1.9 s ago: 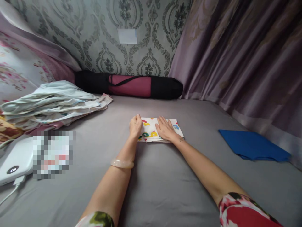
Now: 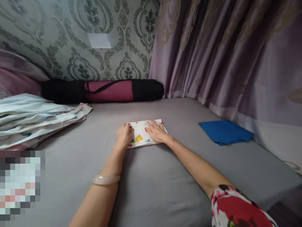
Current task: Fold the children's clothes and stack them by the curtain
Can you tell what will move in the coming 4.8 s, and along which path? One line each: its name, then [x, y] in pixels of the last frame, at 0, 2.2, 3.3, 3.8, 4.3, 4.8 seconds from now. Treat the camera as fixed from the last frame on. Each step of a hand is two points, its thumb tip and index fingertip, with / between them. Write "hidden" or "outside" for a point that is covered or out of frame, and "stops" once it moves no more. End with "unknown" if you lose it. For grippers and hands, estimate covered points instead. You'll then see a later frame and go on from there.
folded white garment with colorful print: [144, 133] [191, 122] [242, 126] [237, 130] [238, 130] [240, 130]
left hand: [132, 128]/[131, 125] [165, 115]/[166, 114] [219, 126]/[214, 123] [219, 132]/[210, 124] [222, 135]/[215, 131] [218, 136]/[215, 133]
right hand: [147, 128]/[147, 122] [195, 122]/[198, 121] [250, 124]/[242, 121] [244, 131]/[239, 127] [227, 122]/[226, 120] [226, 122]/[228, 121]

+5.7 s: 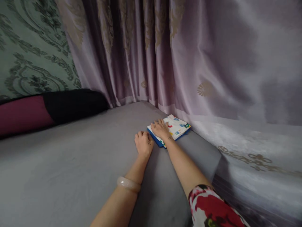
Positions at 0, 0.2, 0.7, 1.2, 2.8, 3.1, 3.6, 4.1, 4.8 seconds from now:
white long-sleeved baby shirt: hidden hidden hidden hidden hidden hidden outside [44, 156] [64, 154]
left hand: [148, 136]/[148, 134] [150, 138]/[149, 135] [108, 167]/[114, 157] [57, 180]/[64, 170] unknown

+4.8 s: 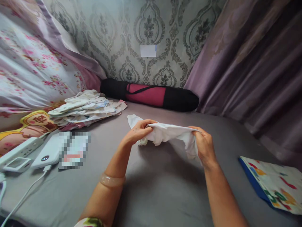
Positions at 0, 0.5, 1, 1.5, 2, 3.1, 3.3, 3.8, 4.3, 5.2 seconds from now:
white long-sleeved baby shirt: [168, 133] [177, 139] [174, 152] [173, 152] [175, 146] [175, 144] [175, 146] [176, 144] [174, 146] [174, 134]
left hand: [156, 129]/[159, 125] [157, 130]/[159, 127] [169, 136]/[171, 137] [173, 137]/[172, 137] [161, 128]/[162, 134] [160, 129]/[159, 132] [162, 130]/[159, 133] [161, 118]/[157, 118] [150, 95]/[150, 93] [156, 95]/[156, 94]
right hand: [193, 131]/[187, 128] [205, 137]/[199, 135] [196, 158]/[194, 156] [176, 138]/[168, 138] [185, 133]/[183, 133] [190, 133]/[188, 132] [189, 133]/[187, 133] [192, 127]/[188, 128] [207, 108]/[198, 105] [204, 104]/[198, 104]

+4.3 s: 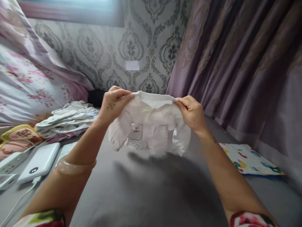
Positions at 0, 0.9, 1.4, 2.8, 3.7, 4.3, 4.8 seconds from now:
white long-sleeved baby shirt: [152, 126] [154, 123] [152, 130] [156, 124] [151, 163] [151, 150] [150, 150]
left hand: [136, 98]/[135, 98] [140, 98]/[141, 98] [141, 107]/[138, 108] [135, 98]/[134, 92] [141, 129]/[140, 130] [141, 124]/[141, 125] [144, 123]/[142, 124]
right hand: [173, 104]/[170, 103] [174, 102]/[172, 103] [174, 110]/[174, 114] [191, 104]/[186, 102] [163, 133]/[164, 134] [162, 126]/[162, 127] [160, 124]/[160, 125]

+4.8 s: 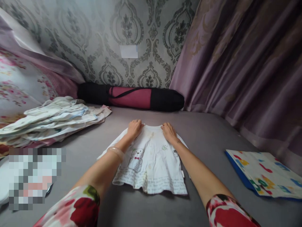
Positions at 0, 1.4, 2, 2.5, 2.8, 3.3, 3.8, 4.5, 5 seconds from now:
white long-sleeved baby shirt: [151, 158] [150, 154] [149, 152] stops
left hand: [143, 125]/[141, 125] [169, 136]/[171, 134] [175, 141]/[173, 133] [176, 141]/[173, 133] unknown
right hand: [162, 127]/[163, 127] [192, 159]/[189, 152] [220, 155]/[213, 152] unknown

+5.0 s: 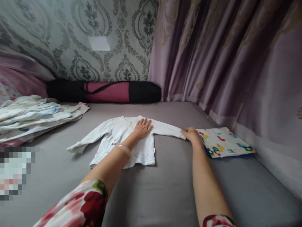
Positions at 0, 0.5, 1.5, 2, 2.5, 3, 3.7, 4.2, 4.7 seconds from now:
white long-sleeved baby shirt: [126, 140] [125, 140] [129, 141] [129, 141] [128, 142] [133, 140] [128, 139] [131, 140] [132, 140]
left hand: [152, 126]/[151, 120] [153, 124]/[152, 120] [150, 127]/[147, 121] [88, 131]/[87, 133] [86, 136]/[87, 138] [98, 137]/[97, 137] [78, 136]/[73, 140] [72, 126]/[75, 124] [69, 124]/[67, 129]
right hand: [181, 131]/[184, 132] [183, 124]/[184, 123] [161, 127]/[161, 122] [160, 130]/[159, 125] [121, 124]/[116, 120] [112, 123]/[114, 118] [111, 122]/[114, 118] [107, 124]/[112, 118] [108, 124]/[112, 117]

